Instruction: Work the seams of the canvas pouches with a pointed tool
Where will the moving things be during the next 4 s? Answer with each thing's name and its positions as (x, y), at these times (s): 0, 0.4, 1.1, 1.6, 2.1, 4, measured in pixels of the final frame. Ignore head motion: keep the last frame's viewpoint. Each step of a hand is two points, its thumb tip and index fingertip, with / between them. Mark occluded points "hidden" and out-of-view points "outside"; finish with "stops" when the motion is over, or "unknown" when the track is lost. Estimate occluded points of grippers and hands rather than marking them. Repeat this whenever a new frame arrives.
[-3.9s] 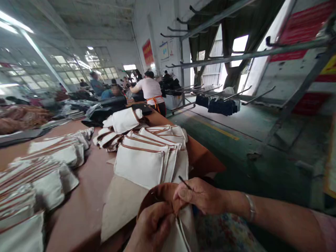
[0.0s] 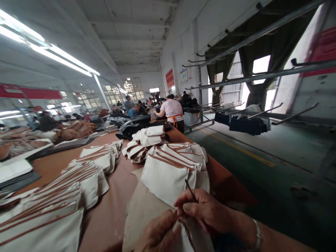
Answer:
thin pointed tool: (191, 192) (197, 203) (200, 196) (203, 204) hidden (217, 189)
brown-trimmed canvas pouch: (190, 237) (195, 248) (203, 242) (201, 244) (199, 245) (206, 203)
left hand: (185, 227)/(190, 234) (190, 227)/(188, 235) (199, 224)/(193, 235) (193, 224)/(188, 234) (197, 220)/(192, 239) unknown
right hand: (183, 211)/(176, 210) (193, 228)/(193, 227) (192, 217)/(196, 221) (199, 225)/(199, 228) (207, 236)/(204, 239) (211, 205)/(211, 203)

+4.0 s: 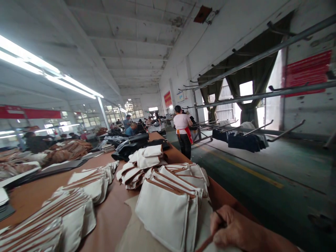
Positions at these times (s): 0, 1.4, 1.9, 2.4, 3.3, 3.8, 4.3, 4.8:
thin pointed tool: (223, 223) (203, 225) (204, 227) (205, 235) (208, 239) (207, 241) (207, 243) outside
brown-trimmed canvas pouch: (213, 244) outside outside outside outside outside outside outside
right hand: (218, 247)/(218, 244) outside outside outside outside outside outside outside

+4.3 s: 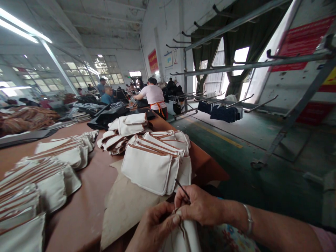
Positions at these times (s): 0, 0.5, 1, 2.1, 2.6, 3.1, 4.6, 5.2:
thin pointed tool: (183, 190) (185, 216) (180, 185) hidden (206, 185) (182, 200) hidden (129, 134)
brown-trimmed canvas pouch: (182, 237) (182, 235) (182, 231) (178, 239) (179, 235) (184, 236) hidden (120, 178)
brown-trimmed canvas pouch: (146, 169) (146, 169) (146, 169) (146, 169) (146, 169) (146, 169) (146, 169) (139, 169)
left hand: (180, 218)/(179, 221) (178, 213)/(180, 218) (179, 213)/(177, 226) (175, 211)/(174, 228) (180, 224)/(174, 235) (175, 228)/(169, 237) unknown
right hand: (178, 219)/(177, 210) (185, 217)/(186, 218) (184, 206)/(180, 209) (187, 229)/(181, 226) (192, 197)/(188, 202) (177, 227)/(187, 225) unknown

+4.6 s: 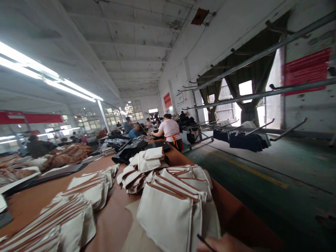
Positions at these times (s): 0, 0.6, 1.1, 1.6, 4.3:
thin pointed tool: hidden (155, 173) (178, 184) (196, 179) (190, 240)
brown-trimmed canvas pouch: hidden (142, 222) (146, 156) stops
brown-trimmed canvas pouch: (165, 217) (159, 214) (153, 212) (158, 212) outside

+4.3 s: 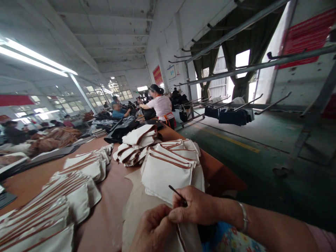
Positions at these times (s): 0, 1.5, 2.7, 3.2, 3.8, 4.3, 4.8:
thin pointed tool: (177, 194) (188, 194) (205, 184) (203, 189) (200, 195) (191, 199) (191, 199)
brown-trimmed canvas pouch: (184, 237) (196, 237) (204, 209) (201, 217) (196, 228) (196, 240) (195, 240)
left hand: (177, 214)/(175, 227) (189, 219)/(183, 237) unknown
right hand: (171, 222)/(178, 214) (184, 208)/(188, 219) (202, 201)/(206, 202) unknown

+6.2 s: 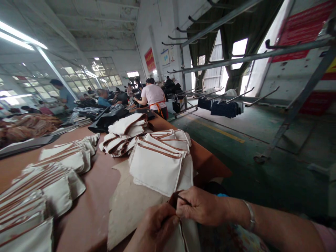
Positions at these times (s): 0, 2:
thin pointed tool: (183, 200) (164, 143)
brown-trimmed canvas pouch: (185, 236) (113, 126)
brown-trimmed canvas pouch: (155, 167) (148, 172)
right hand: (177, 214)/(186, 216) (156, 152)/(157, 154)

